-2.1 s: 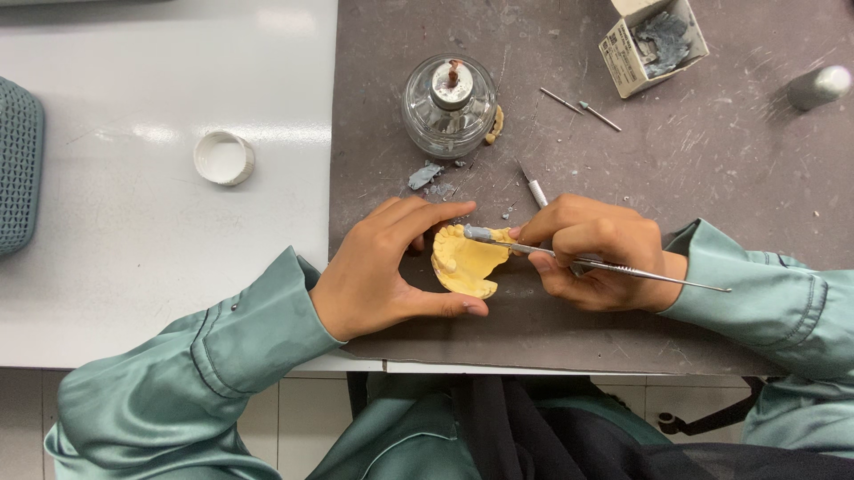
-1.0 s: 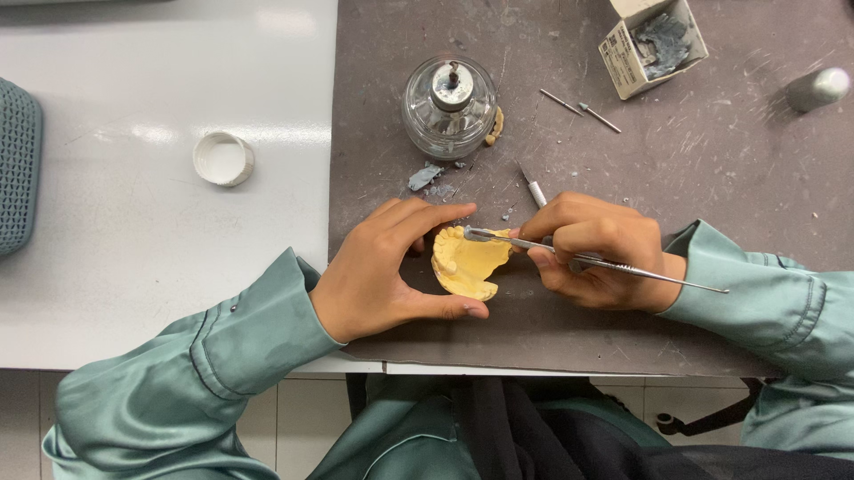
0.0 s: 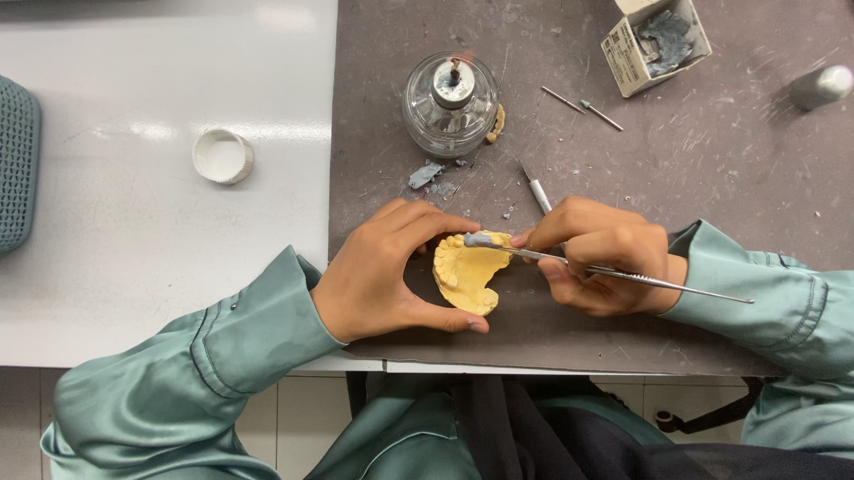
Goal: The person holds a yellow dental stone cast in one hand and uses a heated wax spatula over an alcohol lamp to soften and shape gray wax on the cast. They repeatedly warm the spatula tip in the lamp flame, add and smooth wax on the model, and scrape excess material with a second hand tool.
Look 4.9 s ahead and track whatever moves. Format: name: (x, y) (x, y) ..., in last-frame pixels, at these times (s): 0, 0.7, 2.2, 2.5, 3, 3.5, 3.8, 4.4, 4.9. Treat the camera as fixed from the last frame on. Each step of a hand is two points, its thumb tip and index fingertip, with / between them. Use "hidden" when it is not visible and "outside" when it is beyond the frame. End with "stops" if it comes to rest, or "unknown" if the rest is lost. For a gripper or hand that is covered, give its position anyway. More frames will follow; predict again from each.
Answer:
double-ended metal wax spatula: (611, 272) (603, 287) (601, 296) (601, 294) (601, 288) (606, 282) (605, 281) (613, 284) (603, 296)
right hand: (541, 262)/(575, 257) (536, 272)/(559, 262) (533, 279)/(555, 270) (533, 279)/(554, 267) (532, 275)/(559, 263) (535, 269)/(562, 263) (535, 266)/(558, 259) (540, 271)/(567, 262) (533, 276)/(556, 267)

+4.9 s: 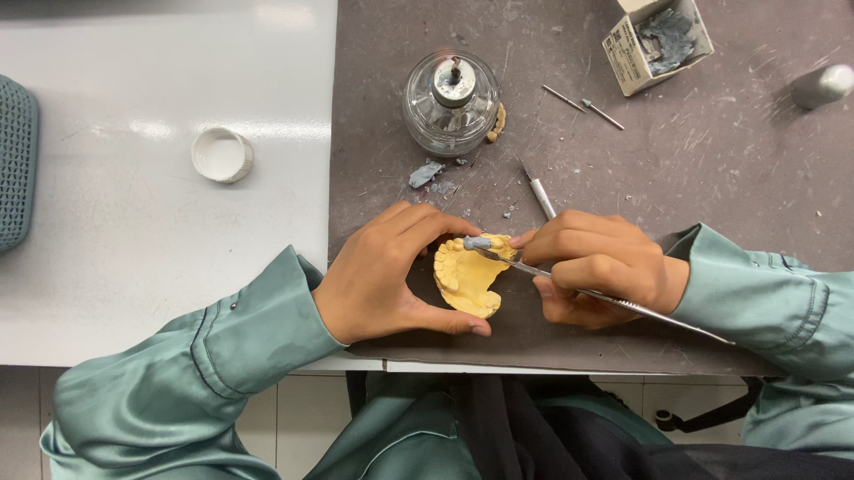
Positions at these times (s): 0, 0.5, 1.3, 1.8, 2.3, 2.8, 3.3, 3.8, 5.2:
double-ended metal wax spatula: (603, 296) (603, 296) (566, 206) (640, 176) (605, 259) (604, 275) (601, 285) stops
right hand: (532, 276)/(556, 267) (536, 277)/(557, 269) (594, 234)/(548, 154) (628, 197)/(571, 213) (534, 268)/(556, 233) (529, 272)/(551, 250) (524, 276)/(543, 256) (526, 274)/(546, 255) (526, 280)/(537, 258)

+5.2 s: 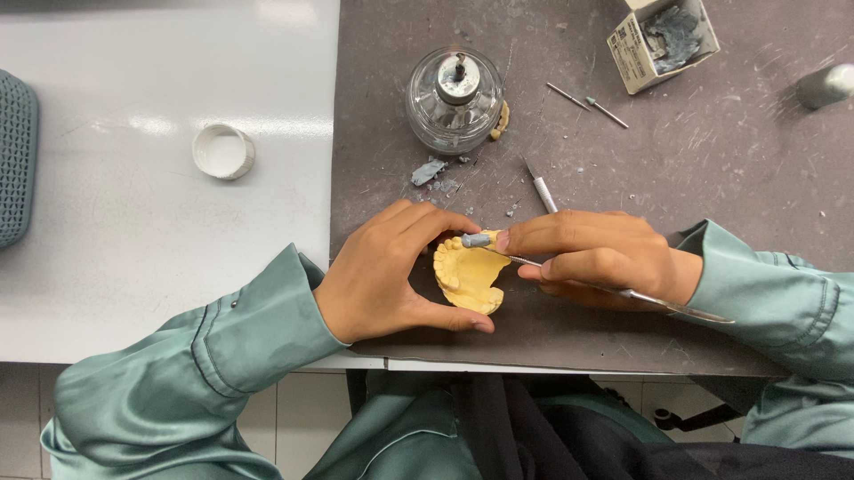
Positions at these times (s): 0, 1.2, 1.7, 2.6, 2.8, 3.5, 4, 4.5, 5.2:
yellow dental cast with gray wax: (468, 269) (469, 272) (468, 274) (468, 281) (469, 279) (468, 279) (468, 279) (466, 277) (474, 285)
double-ended metal wax spatula: (604, 287) (606, 294) (607, 292) (608, 277) (614, 258) (612, 268) (612, 271) (626, 245) (627, 225)
left hand: (485, 331)/(467, 234) (484, 336)/(470, 236) (485, 338)/(471, 236) (484, 340)/(469, 242) (484, 340)/(469, 242) (484, 342)/(468, 244) (484, 341)/(469, 242) (478, 328)/(477, 237) (476, 322)/(487, 256)
right hand: (527, 279)/(539, 257) (531, 284)/(539, 262) (528, 280)/(541, 264) (532, 275)/(550, 253) (537, 260)/(559, 239) (536, 273)/(556, 249) (533, 273)/(555, 251) (553, 254)/(580, 228) (571, 249)/(596, 220)

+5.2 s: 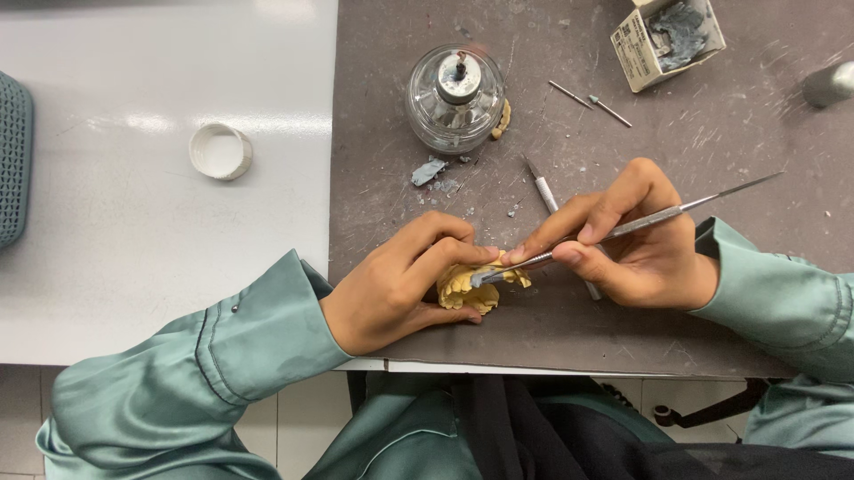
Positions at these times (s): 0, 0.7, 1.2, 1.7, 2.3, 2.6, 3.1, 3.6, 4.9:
yellow dental cast with gray wax: (475, 285) (476, 287) (476, 286) (476, 286) (475, 288) (476, 287) (476, 287) (476, 286) (472, 268)
double-ended metal wax spatula: (630, 225) (636, 237) (641, 235) (641, 240) (644, 242) (646, 245) (649, 244) (649, 245) (596, 171)
left hand: (476, 322)/(488, 256) (477, 324)/(492, 260) (475, 325)/(494, 260) (475, 324)/(494, 263) (475, 325)/(494, 266) (475, 325)/(492, 265) (475, 323)/(493, 265) (473, 324)/(492, 263) (479, 314)/(476, 230)
right hand: (573, 249)/(599, 220) (573, 257)/(600, 226) (580, 260)/(603, 230) (578, 263)/(601, 230) (578, 266)/(600, 236) (577, 265)/(601, 233) (577, 266)/(601, 234) (577, 264)/(602, 231) (565, 180)/(577, 170)

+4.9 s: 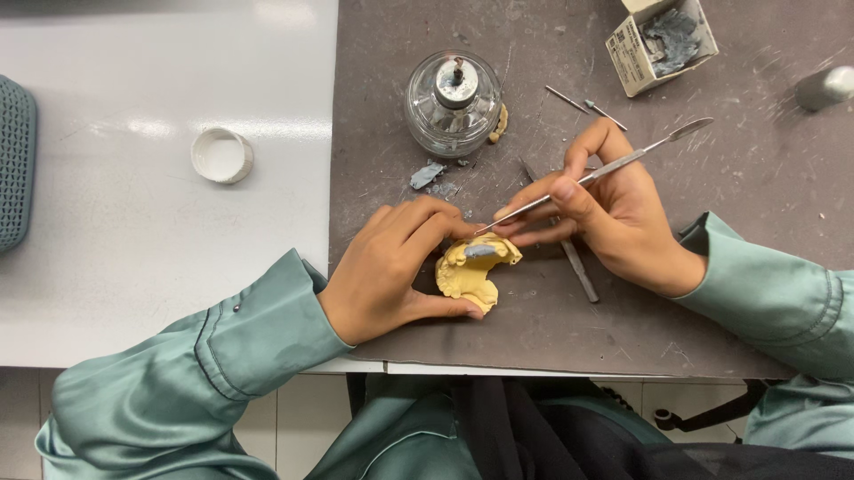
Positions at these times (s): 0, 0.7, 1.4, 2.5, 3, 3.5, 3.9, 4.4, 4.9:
double-ended metal wax spatula: (594, 175) (645, 213) (604, 271) (595, 286) (599, 286) (597, 290) (598, 290) (601, 228) (667, 106)
left hand: (478, 317)/(475, 233) (476, 326)/(483, 224) (478, 339)/(468, 233) (480, 338)/(469, 233) (478, 339)/(469, 233) (478, 337)/(469, 234) (477, 337)/(468, 234) (479, 335)/(476, 229) (461, 324)/(485, 231)
right hand: (563, 183)/(575, 173) (582, 238)/(610, 203) (525, 269)/(548, 261) (515, 266)/(552, 270) (515, 270)/(551, 270) (516, 271)/(547, 275) (515, 271)/(546, 275) (547, 233)/(552, 215) (671, 141)/(628, 197)

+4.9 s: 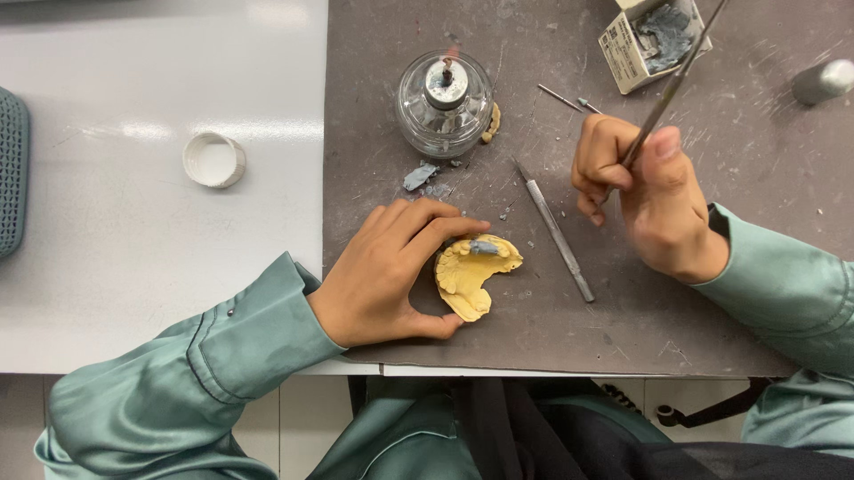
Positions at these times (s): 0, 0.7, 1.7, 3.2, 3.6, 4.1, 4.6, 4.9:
yellow dental cast with gray wax: (471, 272) (473, 269) (473, 270) (473, 240) (465, 226) (477, 231) (462, 226) (474, 273)
double-ended metal wax spatula: (663, 103) (522, 167) (604, 142) (574, 161) (578, 152) (550, 125) (610, 139) (577, 138)
metal-handled scalpel knife: (554, 231) (554, 231) (554, 231) (558, 164) (551, 242) stops
left hand: (460, 323)/(482, 230) (479, 272)/(467, 234) (469, 334)/(485, 232) (472, 311)/(502, 196) (466, 294)/(493, 185) (467, 290)/(504, 185) (436, 241)/(487, 190) (461, 308)/(501, 235)
right hand: (667, 138)/(626, 195) (583, 177)/(574, 167) (620, 151)/(619, 139) (574, 186)/(568, 167) (561, 167)/(574, 144) (572, 137)/(560, 60) (571, 143)/(568, 127) (562, 140)/(566, 112)

